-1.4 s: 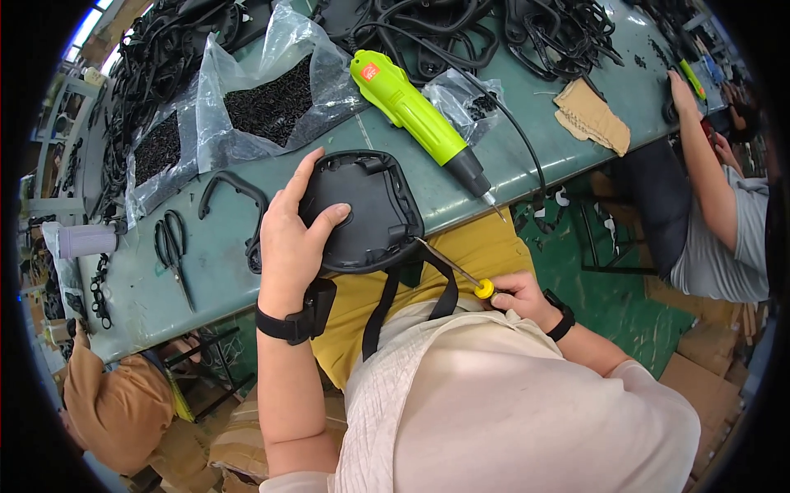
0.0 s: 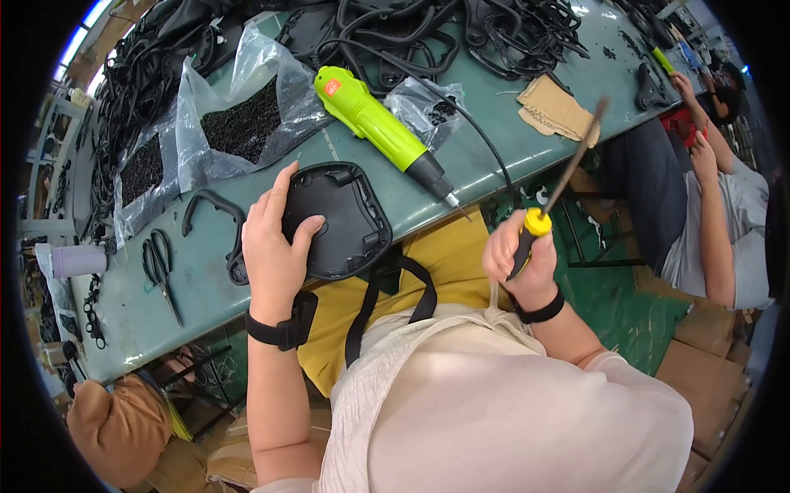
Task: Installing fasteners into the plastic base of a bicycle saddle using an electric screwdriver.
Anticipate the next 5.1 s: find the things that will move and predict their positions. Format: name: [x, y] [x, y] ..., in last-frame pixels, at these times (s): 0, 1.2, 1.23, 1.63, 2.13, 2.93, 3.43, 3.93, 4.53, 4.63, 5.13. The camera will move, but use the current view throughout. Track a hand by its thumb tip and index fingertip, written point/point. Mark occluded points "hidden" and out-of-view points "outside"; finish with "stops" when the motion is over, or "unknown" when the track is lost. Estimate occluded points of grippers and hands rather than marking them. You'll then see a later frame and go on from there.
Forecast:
green electric screwdriver: [380, 131] [380, 131] [380, 131] [380, 131] [380, 131] [478, 81] [546, 83] [599, 125] [595, 124] [599, 128] [582, 128]
black bicycle saddle base: [328, 226] [323, 217] [323, 217] [323, 217] [323, 217] [323, 217] [327, 201] [310, 212] stops
yellow and black manual screwdriver: [541, 216] [541, 142] [543, 140] [528, 120] [495, 86] hidden hidden hidden hidden hidden hidden
curved black plastic saddle bumper: [235, 211] [235, 211] [235, 211] [236, 211] [223, 208] [372, 186] [382, 184] [391, 196] stops
left hand: [318, 224]/[295, 169] [271, 199]/[255, 177] [256, 208]/[240, 190] [237, 243]/[228, 242] [225, 241]/[213, 240] [370, 263]/[373, 240] [372, 233]/[365, 211] [434, 117]/[433, 107] [438, 99]/[431, 91] [440, 98]/[434, 90] [418, 117]/[407, 117]
right hand: [541, 241]/[504, 255] [548, 175]/[552, 150] [551, 175]/[555, 149] [545, 153]/[545, 125] [408, 131]/[407, 105] [468, 101]/[464, 70] [524, 120]/[528, 67] [562, 139]/[570, 90] [553, 154]/[540, 99] [543, 158]/[551, 85] [524, 157]/[513, 90]

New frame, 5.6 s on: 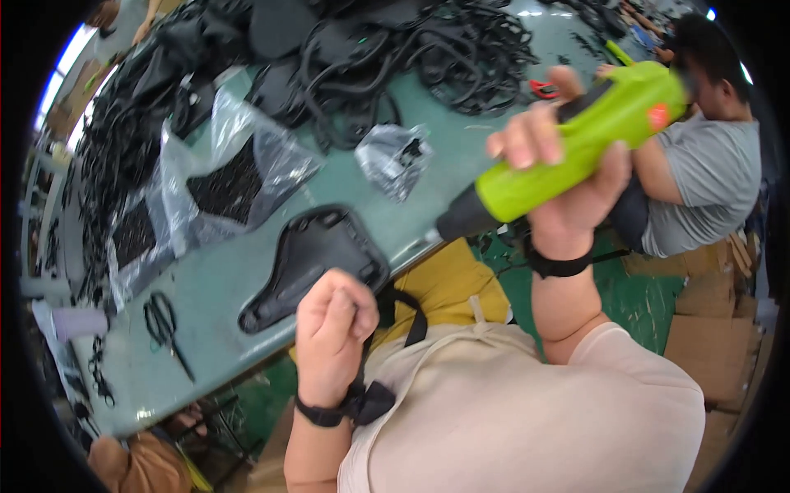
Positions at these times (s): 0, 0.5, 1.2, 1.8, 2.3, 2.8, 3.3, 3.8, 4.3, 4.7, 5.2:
green electric screwdriver: [568, 150] [519, 194] [539, 190] [490, 231] [474, 233] [539, 162] [513, 146] [484, 146] [415, 151] [400, 154] [429, 200]
curved black plastic saddle bumper: [368, 240] [368, 240] [368, 240] [368, 240] [368, 240] [368, 240] [357, 235] [359, 237] [357, 238] [354, 240] [351, 241]
small black screw: hidden [364, 296] [395, 327] [409, 386] [395, 381] [423, 277] [375, 233] [362, 235] [325, 237] [323, 240] [334, 241]
left hand: [341, 286]/[359, 304] [345, 280]/[366, 294] [388, 316]/[377, 287] [441, 248]/[451, 224] [400, 261]/[405, 254] [227, 382]/[223, 371] [320, 236]/[324, 207] [305, 226]/[322, 198] [309, 222]/[322, 202] [312, 223]/[322, 205] [310, 216]/[315, 204]
right hand: [629, 151]/[551, 82] [637, 175]/[577, 108] [614, 172]/[568, 122] [546, 229]/[444, 158] [538, 232]/[443, 163] [607, 127]/[556, 91] [608, 129]/[517, 80] [590, 122]/[487, 83] [509, 136]/[401, 98] [513, 148]/[372, 111] [483, 229]/[448, 164]

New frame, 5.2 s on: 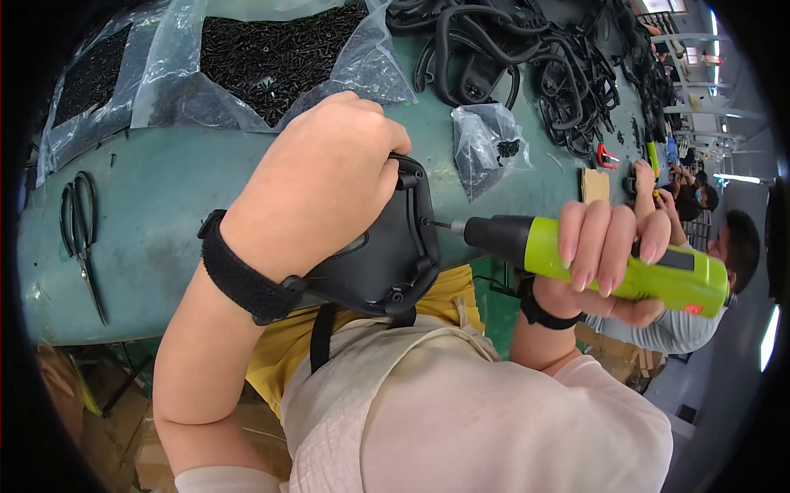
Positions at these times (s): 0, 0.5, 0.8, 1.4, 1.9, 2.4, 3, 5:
green electric screwdriver: [595, 261] [600, 293] [590, 299] [611, 320] [686, 223] [681, 210] [662, 245] [681, 273]
black bicycle saddle base: [368, 246] [365, 248] [363, 248] [355, 259] [394, 259] [420, 257] [395, 259] [390, 261]
curved black plastic saddle bumper: [426, 222] [423, 220] [420, 218] [415, 225] [452, 238] [488, 248] [485, 240] [459, 238]
small black screw: [426, 222] [418, 216] [412, 211] hidden hidden hidden hidden hidden
left hand: [384, 160]/[396, 147] [388, 157]/[393, 150] [388, 156]/[392, 151] [395, 151]/[397, 152] [412, 174]/[417, 173] [432, 207]/[442, 194] [455, 245]/[471, 259] [402, 221]/[412, 213]
right hand: [648, 332]/[651, 261] [623, 403]/[619, 325] [609, 416]/[590, 335] [579, 399]/[573, 292] [706, 275]/[687, 189] [714, 239]/[696, 171] [727, 269]/[721, 219] [661, 335]/[625, 177]

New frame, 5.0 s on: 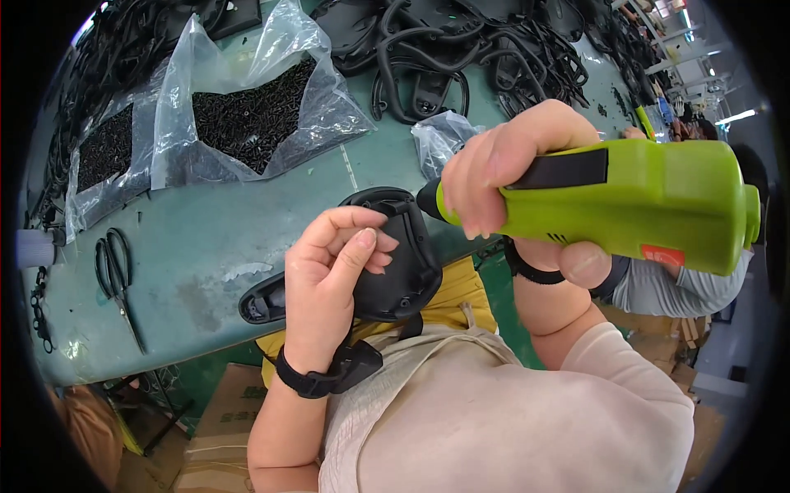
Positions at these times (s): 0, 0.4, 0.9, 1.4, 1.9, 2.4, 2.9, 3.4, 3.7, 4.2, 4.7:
green electric screwdriver: [590, 201] [553, 129] [588, 154] [622, 226] [601, 321] [627, 254] [589, 328] [560, 328] [578, 308] [632, 169] [634, 185]
black bicycle saddle base: [364, 265] [360, 264] [364, 267] [346, 273] [346, 273] [357, 263] [347, 260] [341, 264] [347, 264] [366, 249] [377, 245]
curved black plastic saddle bumper: [422, 237] [417, 235] [427, 244] [427, 234] [427, 234] [429, 244] [427, 245] [420, 243] [424, 247] [441, 233] [458, 226]
small black screw: hidden hidden hidden [397, 270] [395, 254] [402, 264] [409, 276] [418, 289] [433, 301] hidden hidden
left hand: [368, 231]/[378, 224] [373, 236]/[371, 233] [366, 226]/[374, 226] [377, 245]/[399, 267] [378, 233]/[400, 252] [397, 278]/[402, 249] [397, 274]/[403, 251] [384, 275]/[403, 254] [383, 273]/[402, 252] [397, 248]/[409, 238] [272, 126]/[267, 117]
right hand: [584, 270]/[501, 135] [568, 176]/[468, 123] [556, 213]/[469, 121] [727, 255]/[704, 186] [670, 402]/[682, 335] [685, 278]/[621, 206] [601, 407]/[542, 331] [584, 405]/[534, 332] [588, 375]/[549, 274] [646, 177]/[606, 114] [689, 216]/[650, 142]

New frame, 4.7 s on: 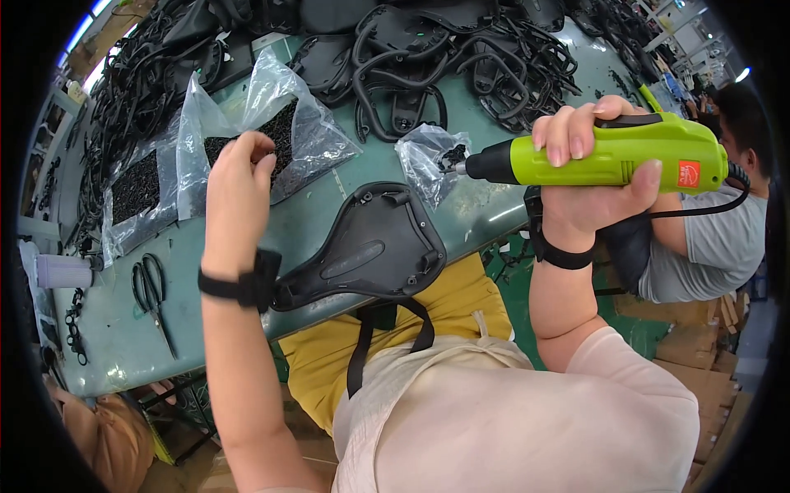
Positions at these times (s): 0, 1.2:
green electric screwdriver: [597, 155] [568, 225]
left hand: [271, 159]/[266, 152] [369, 300]/[388, 305]
right hand: [670, 176]/[604, 106] [701, 213]/[655, 151]

